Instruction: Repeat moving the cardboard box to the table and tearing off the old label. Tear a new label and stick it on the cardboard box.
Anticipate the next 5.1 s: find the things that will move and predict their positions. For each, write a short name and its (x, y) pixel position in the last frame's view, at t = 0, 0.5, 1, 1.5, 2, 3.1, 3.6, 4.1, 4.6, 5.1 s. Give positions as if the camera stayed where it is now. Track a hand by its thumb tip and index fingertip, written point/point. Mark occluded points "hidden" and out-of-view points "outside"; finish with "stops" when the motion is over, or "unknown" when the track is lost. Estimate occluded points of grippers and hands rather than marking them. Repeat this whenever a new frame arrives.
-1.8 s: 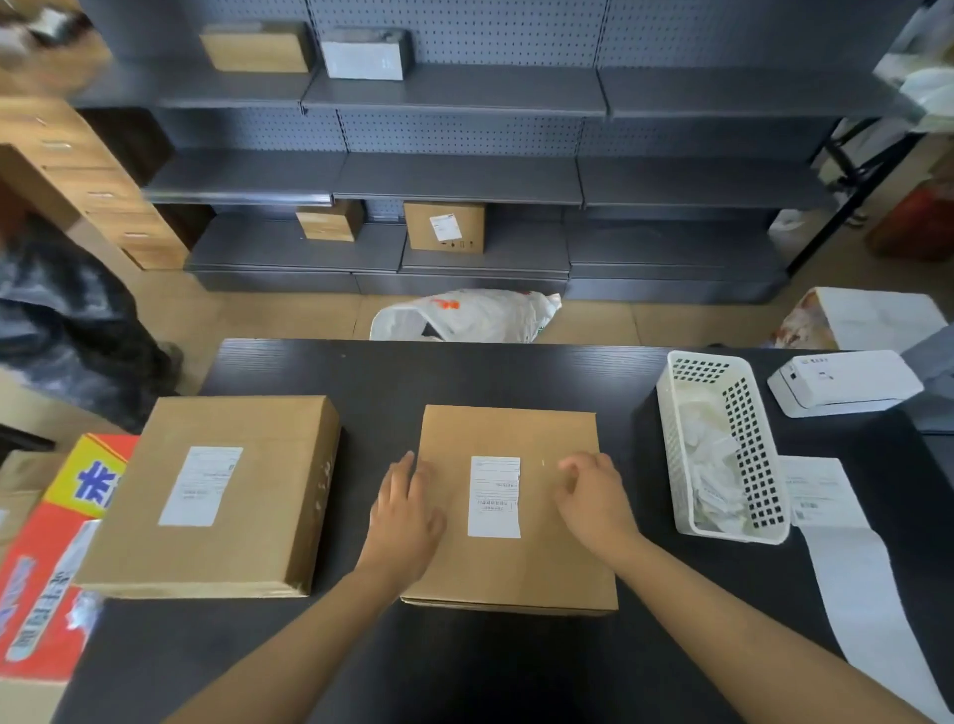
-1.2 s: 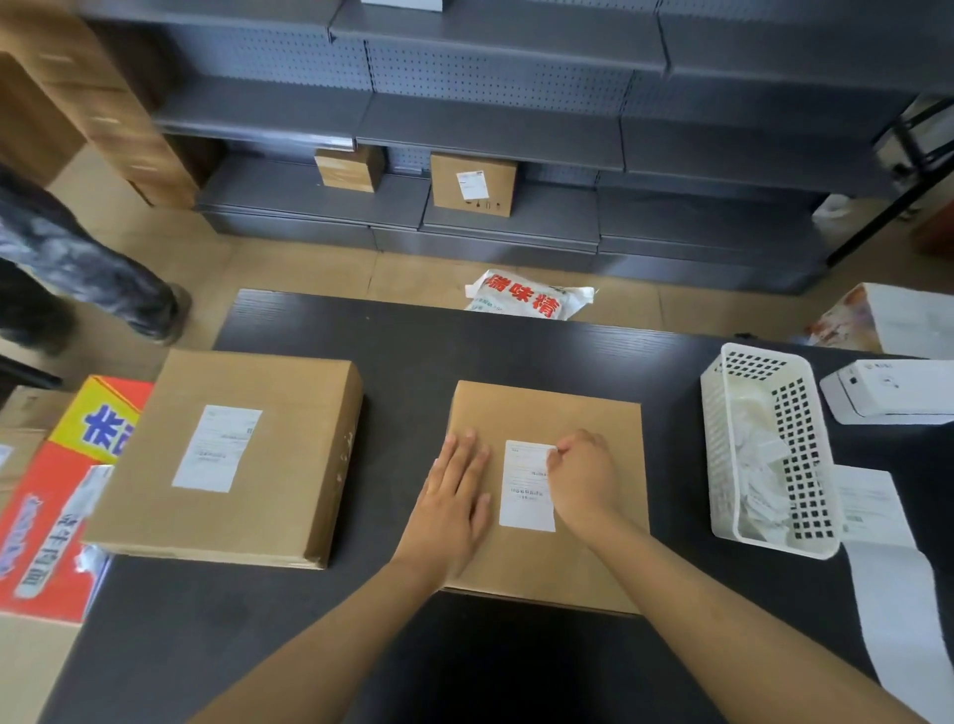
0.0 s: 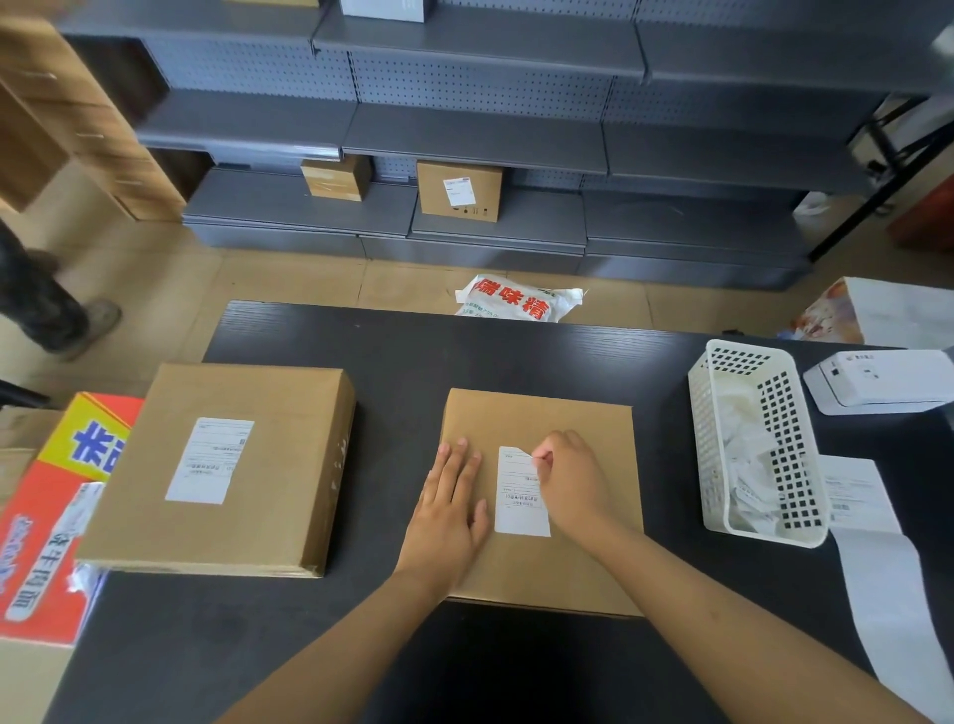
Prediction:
narrow white old label: (522, 491) (518, 500) (522, 519) (524, 496) (571, 466) (767, 476) (779, 467) stops
left hand: (482, 495)/(473, 446) (477, 495)/(468, 447) (480, 495)/(469, 445) (480, 494)/(469, 444) (481, 493)/(472, 443) (636, 520)/(633, 475) (636, 524)/(634, 483) (653, 507)/(651, 468) (778, 512)/(770, 477) (922, 555)/(901, 521)
right hand: (544, 453)/(538, 460) (530, 471)/(530, 479) (547, 497)/(539, 507) (568, 473)/(562, 481) (585, 467)/(590, 452) (770, 496)/(771, 493) (778, 493)/(818, 447) (797, 502)/(797, 482) (934, 516)/(918, 492) outside

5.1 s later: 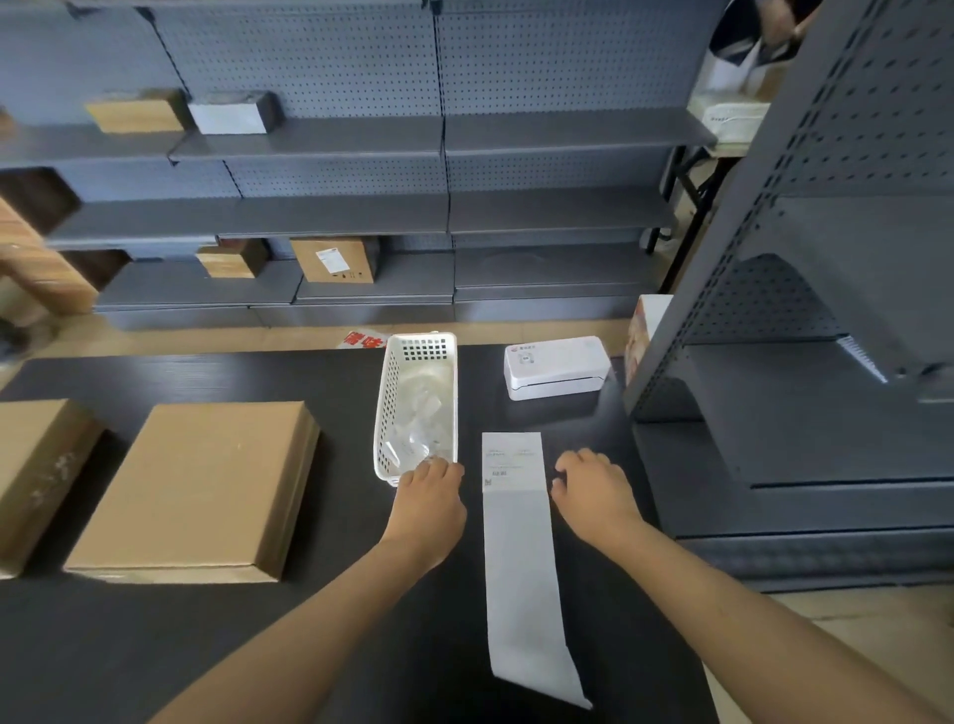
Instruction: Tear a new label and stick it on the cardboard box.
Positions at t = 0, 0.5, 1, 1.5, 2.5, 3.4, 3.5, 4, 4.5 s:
white shipping label with QR code: (513, 461) (513, 461) (513, 461) (515, 453) (524, 447) (472, 400) (461, 378) (460, 399) (413, 440)
long white label backing strip: (523, 582) (523, 582) (519, 580) (535, 558) (538, 557) (545, 529) (548, 525) (522, 525) (522, 525)
left hand: (454, 487)/(460, 465) (492, 487)/(504, 462) (523, 480)/(530, 459) (522, 468)/(527, 461) (523, 441)/(526, 445) (443, 372)/(448, 371) (439, 369)/(445, 370) (439, 392)/(438, 390) (420, 453)/(432, 450)
right hand: (557, 469)/(557, 462) (557, 487)/(564, 476) (536, 498)/(539, 501) (536, 477)/(530, 474) (550, 489)/(539, 489) (581, 532)/(575, 533) (585, 533)/(579, 533) (576, 460)/(562, 459) (430, 430)/(434, 438)

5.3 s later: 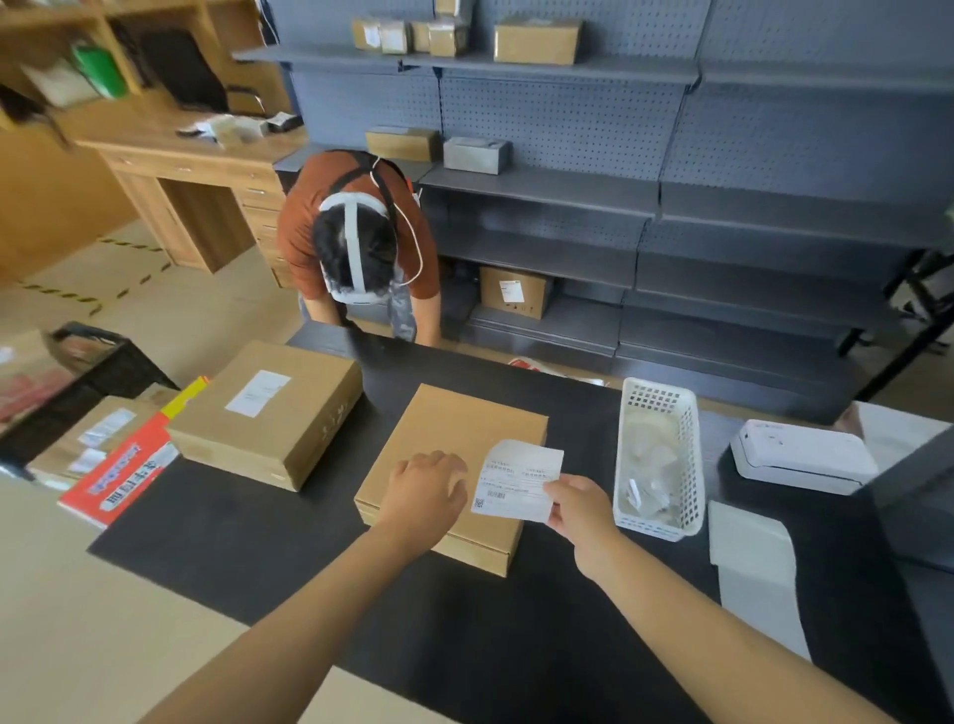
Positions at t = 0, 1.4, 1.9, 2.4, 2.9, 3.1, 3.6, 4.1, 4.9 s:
white shipping label with QR code: (517, 481) (457, 428) (464, 430) (458, 454) (458, 459) (458, 459) (454, 453) (455, 456) (459, 460)
left hand: (460, 475)/(467, 467) (424, 396)/(427, 402) (431, 404)/(436, 412) (431, 419)/(431, 426) (434, 424)/(433, 430) (438, 426)/(431, 424) (438, 451)/(448, 419) (439, 463)/(448, 422) (430, 458)/(395, 417)
right hand: (545, 487)/(544, 477) (483, 431)/(490, 430) (491, 432)/(491, 432) (483, 460)/(484, 460) (484, 453)/(487, 448) (481, 450)/(501, 434) (462, 463)/(477, 426) (463, 467)/(482, 429) (477, 470)/(515, 443)

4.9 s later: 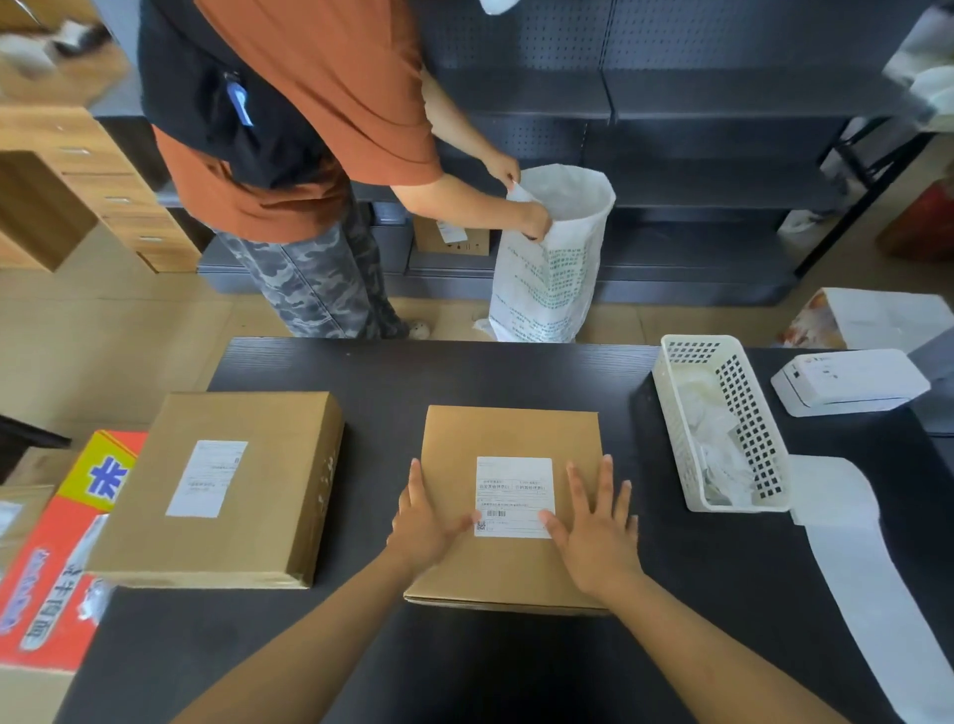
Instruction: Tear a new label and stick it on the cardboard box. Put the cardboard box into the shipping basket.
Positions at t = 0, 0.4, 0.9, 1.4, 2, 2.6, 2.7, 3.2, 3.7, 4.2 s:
flat brown cardboard box: (511, 508) (511, 508) (508, 502) (541, 454) (870, 713) hidden hidden hidden hidden hidden
white shipping label with QR code: (514, 497) (514, 497) (511, 488) (549, 434) (909, 695) hidden hidden hidden hidden outside
left hand: (484, 511)/(413, 460) (463, 496)/(411, 479) (456, 488)/(420, 486) (475, 437)/(419, 426) (816, 624)/(716, 532) unknown
right hand: (544, 507)/(576, 459) (570, 485)/(623, 466) (568, 493)/(596, 491) (621, 440)/(646, 434) outside unknown

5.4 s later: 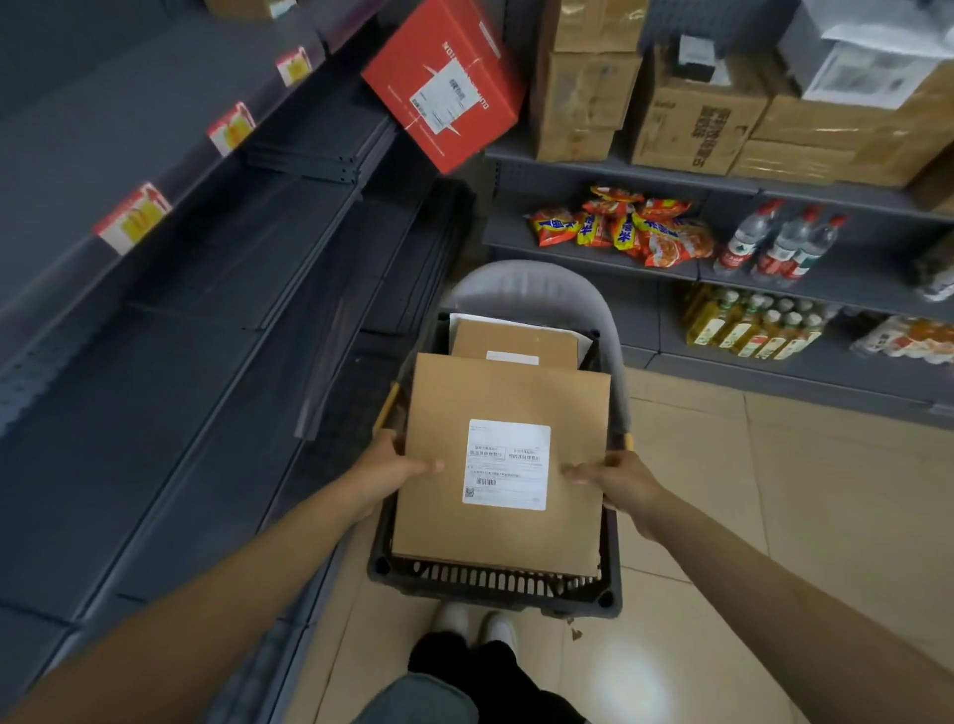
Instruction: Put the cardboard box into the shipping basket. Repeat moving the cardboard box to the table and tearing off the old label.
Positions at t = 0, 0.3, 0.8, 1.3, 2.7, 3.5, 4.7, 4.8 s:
flat brown cardboard box: (504, 464) (506, 453) (503, 461) (500, 480) (501, 491) (501, 491) hidden hidden
white shipping label with QR code: (507, 464) (501, 495) hidden hidden hidden (466, 589) hidden hidden
left hand: (448, 464)/(419, 439) (434, 480)/(424, 443) (462, 475)/(440, 447) (447, 460)/(446, 460) (454, 413)/(453, 384) (234, 518)/(203, 496) unknown
right hand: (556, 472)/(585, 462) (568, 502)/(586, 473) (534, 497)/(564, 478) (542, 480)/(552, 488) (576, 437)/(575, 421) (321, 491)/(317, 466) unknown

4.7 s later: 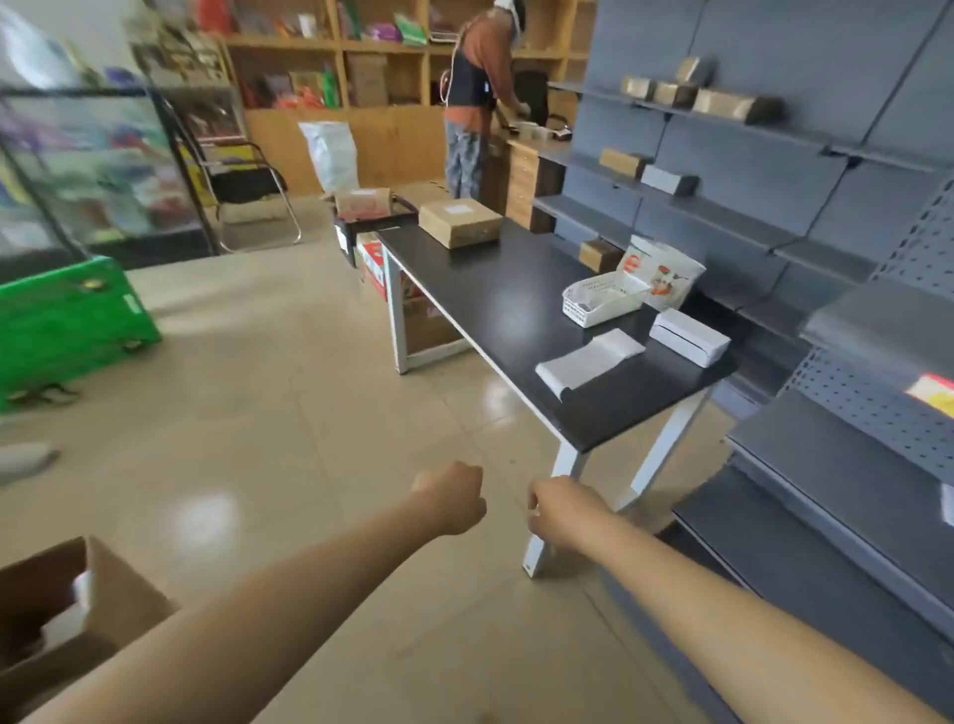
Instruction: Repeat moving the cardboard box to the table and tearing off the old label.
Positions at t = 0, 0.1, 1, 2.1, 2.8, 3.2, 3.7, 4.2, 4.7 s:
taped brown cardboard box: (459, 222) (459, 222) (459, 222) (459, 222) (459, 222) (459, 222) (459, 221) (483, 226) (515, 249)
left hand: (480, 496)/(472, 480) (420, 461)/(414, 447) (271, 305)/(267, 307) (344, 213)/(342, 217) (416, 190)/(416, 194) (447, 195)/(449, 198) (451, 209)/(447, 209) (472, 210)/(472, 213) (501, 230)/(501, 232)
right hand: (540, 511)/(532, 503) (480, 468)/(472, 464) (327, 300)/(328, 305) (370, 208)/(370, 213) (429, 196)/(428, 202) (467, 212)/(464, 210) (469, 220)/(482, 230) (494, 226)/(504, 236) (531, 250)/(541, 260)

